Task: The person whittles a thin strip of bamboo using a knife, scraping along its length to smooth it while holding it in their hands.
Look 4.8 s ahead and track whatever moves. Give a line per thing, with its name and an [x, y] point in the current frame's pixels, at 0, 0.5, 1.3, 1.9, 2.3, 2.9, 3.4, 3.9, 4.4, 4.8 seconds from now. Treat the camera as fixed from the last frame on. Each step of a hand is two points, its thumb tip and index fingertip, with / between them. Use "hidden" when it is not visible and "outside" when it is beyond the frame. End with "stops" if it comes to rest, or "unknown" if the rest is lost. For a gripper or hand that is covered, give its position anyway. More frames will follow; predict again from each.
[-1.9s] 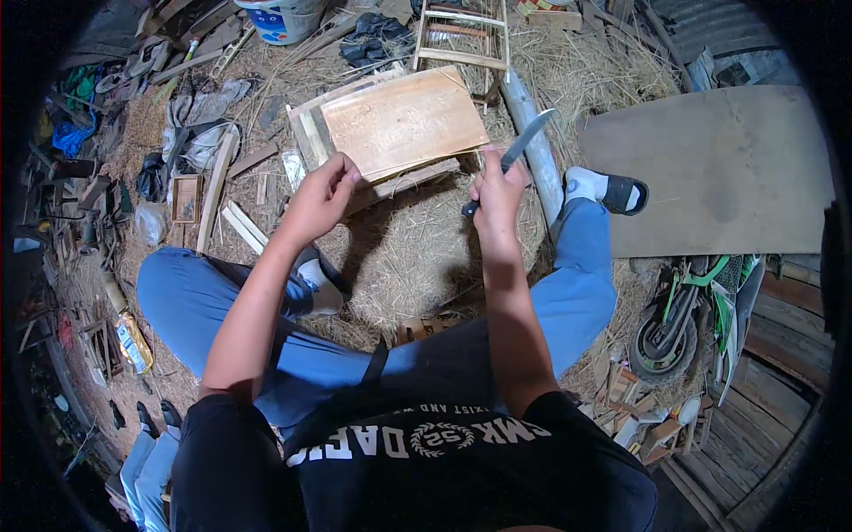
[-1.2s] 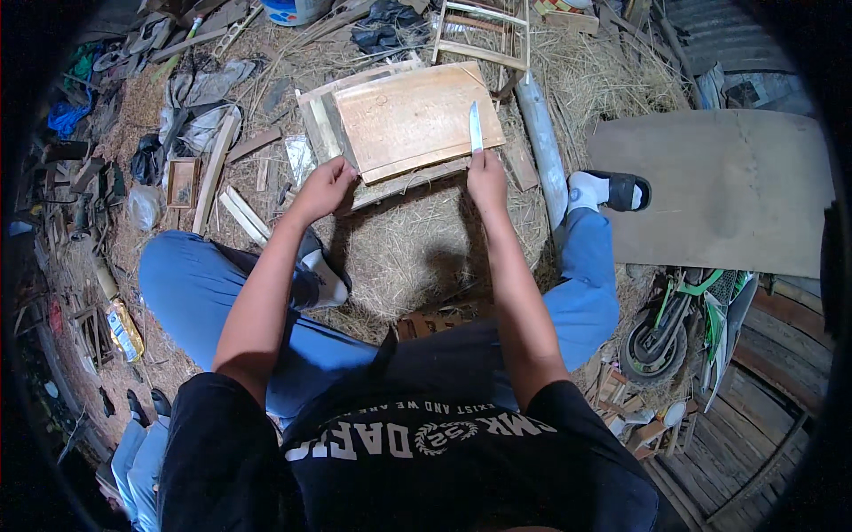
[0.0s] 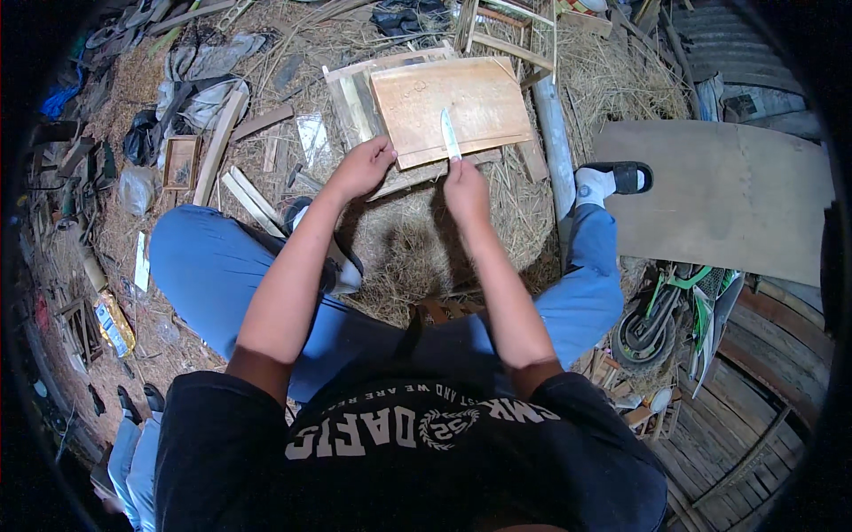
black-handled knife: [451, 144] [484, 142] [473, 143] [416, 150] [446, 145] [466, 144] [434, 151] [467, 135] [446, 148] [407, 165]
right hand: [456, 162]/[455, 172] [480, 156]/[472, 167] [456, 160]/[453, 172] [428, 164]/[428, 176] [441, 163]/[440, 174] [466, 157]/[461, 171] [451, 165]/[451, 175] [463, 160]/[459, 170] [448, 167]/[445, 177] [427, 175]/[425, 184]

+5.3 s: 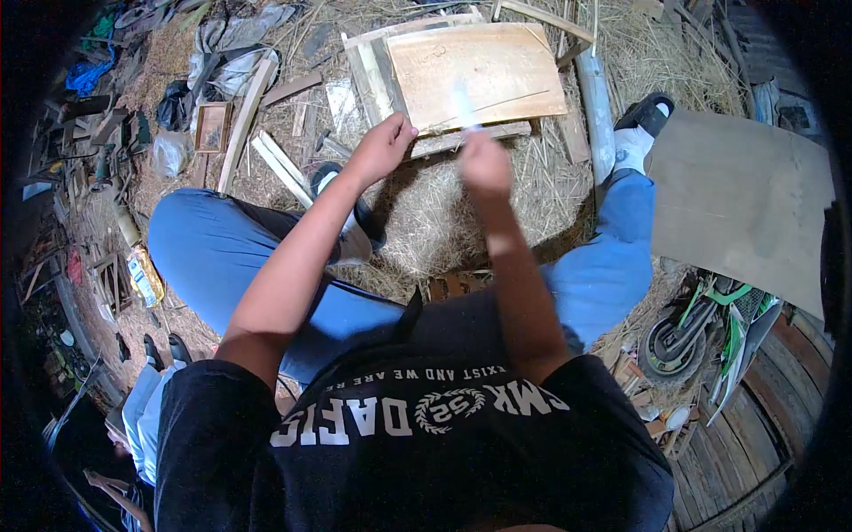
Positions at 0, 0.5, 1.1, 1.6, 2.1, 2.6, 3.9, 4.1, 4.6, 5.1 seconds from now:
black-handled knife: [467, 114] [490, 110] [451, 116] [495, 107] [426, 131] [461, 116] [483, 113] [542, 102] [481, 118] [490, 106]
right hand: [473, 134]/[470, 146] [481, 133]/[476, 140] [463, 135]/[461, 139] [485, 129]/[479, 142] [444, 143]/[442, 153] [472, 131]/[468, 140] [484, 129]/[481, 142] [541, 114]/[537, 126] [492, 128]/[490, 145] [494, 129]/[489, 138]

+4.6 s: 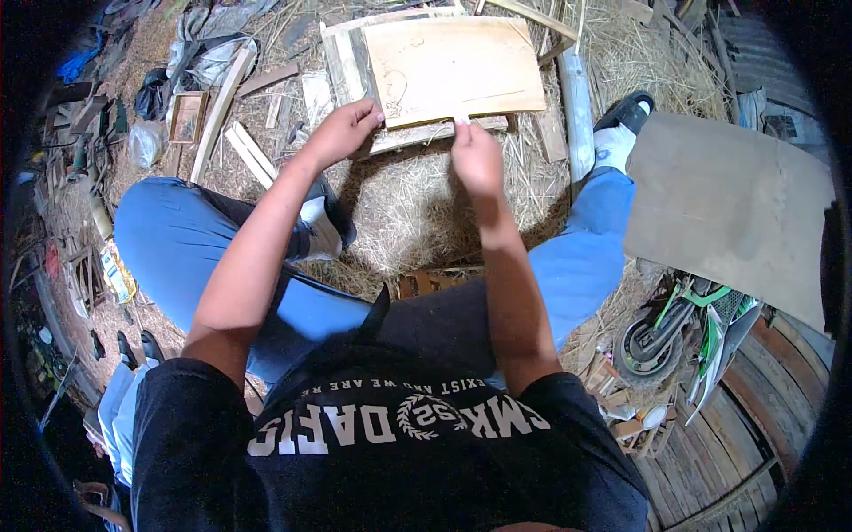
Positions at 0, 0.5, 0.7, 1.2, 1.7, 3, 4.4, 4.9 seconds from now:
black-handled knife: [461, 110] [470, 98] [472, 103] [560, 101] [561, 132] [555, 141] [641, 165] [626, 157]
thin bamboo strip: [451, 104] [463, 98] [463, 98] [472, 100] [493, 127] [546, 94] [603, 161] [592, 155]
left hand: [386, 114]/[380, 120] [389, 116]/[375, 122] [392, 117]/[378, 123] [393, 103]/[382, 108] [436, 108]/[422, 101] [554, 90]/[549, 98] [597, 165]/[589, 167] [587, 160]/[577, 160]
right hand: [471, 120]/[468, 138] [473, 122]/[467, 131] [471, 127]/[465, 133] [544, 114]/[543, 123] [541, 155]/[546, 141] [537, 155]/[531, 164] [618, 162]/[610, 154] [602, 156]/[598, 154]

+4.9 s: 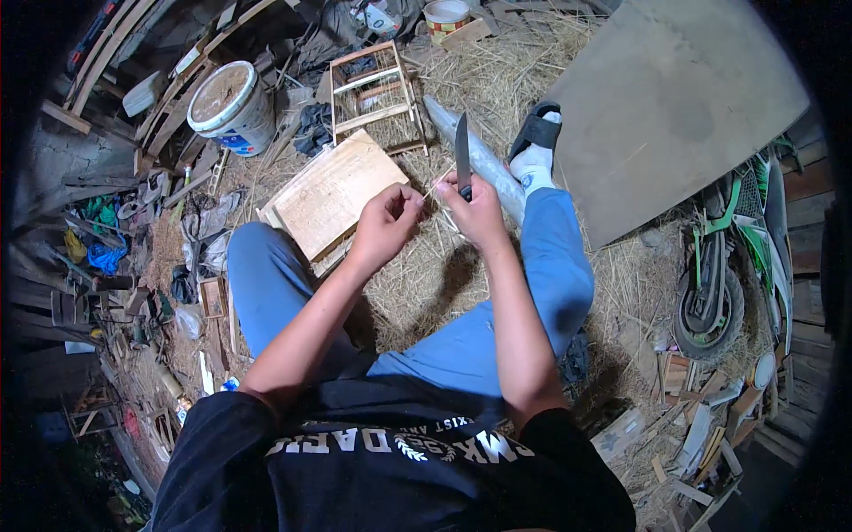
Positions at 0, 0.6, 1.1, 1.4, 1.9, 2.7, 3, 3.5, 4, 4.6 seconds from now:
black-handled knife: [463, 169] [431, 174] [423, 179] [414, 184] [403, 172] [338, 230] [330, 242] [332, 236] [382, 192] [342, 230]
thin bamboo strip: [429, 193] [413, 202] [414, 206] [411, 206] [375, 211] [337, 233] [341, 234] [347, 223] stops
left hand: [420, 200]/[418, 206] [405, 212]/[408, 219] [404, 213]/[405, 221] [400, 212]/[401, 220] [349, 241]/[350, 245] [319, 254]/[313, 259] stops
right hand: [438, 186]/[442, 187] [424, 196]/[427, 193] [425, 200]/[430, 196] [422, 202]/[429, 201] [400, 194]/[414, 186] [359, 241]/[357, 234] [350, 252]/[346, 245] [359, 240]/[358, 234] [387, 223]/[383, 216] [368, 236]/[365, 230]

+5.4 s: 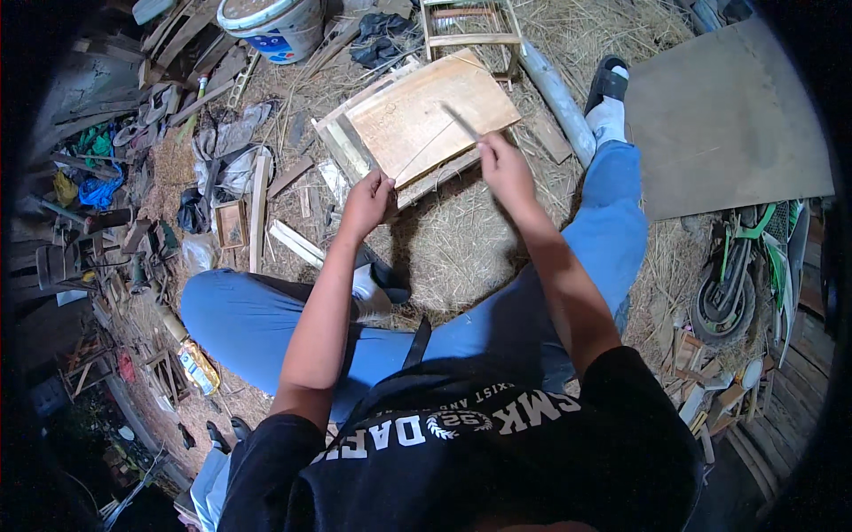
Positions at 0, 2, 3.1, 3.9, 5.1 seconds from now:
black-handled knife: [467, 128] [413, 167] [421, 157] [486, 119] [470, 127]
right hand: [480, 148]/[478, 144] [449, 174]/[446, 172] [452, 172]/[451, 167] [495, 140]/[494, 140] [483, 147]/[483, 145]

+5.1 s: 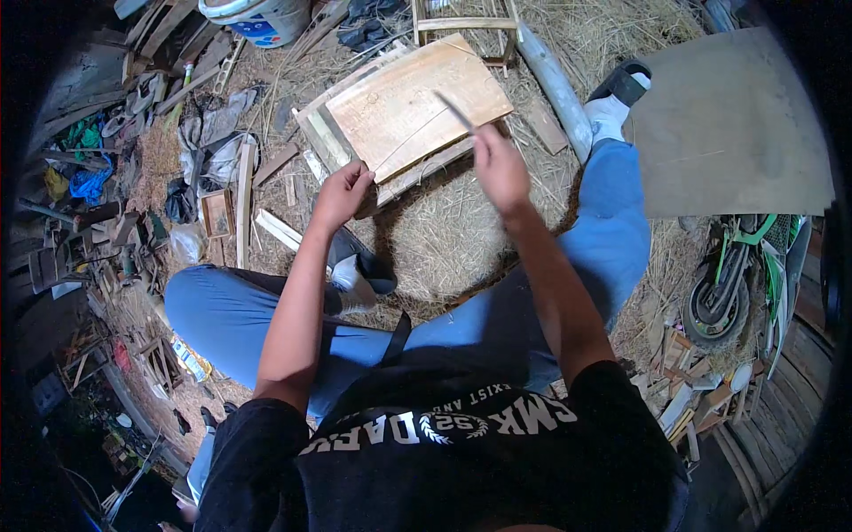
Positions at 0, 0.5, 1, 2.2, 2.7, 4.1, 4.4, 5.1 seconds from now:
black-handled knife: [461, 117] [474, 108] [445, 120] [406, 154] [399, 155] [397, 156] [456, 122] [414, 142]
right hand: [473, 139]/[473, 137] [489, 132]/[489, 127] [463, 140]/[460, 134] [444, 162]/[442, 158] [430, 171]/[431, 167] [429, 173]/[427, 170] [467, 145]/[467, 144] [445, 163]/[445, 158]

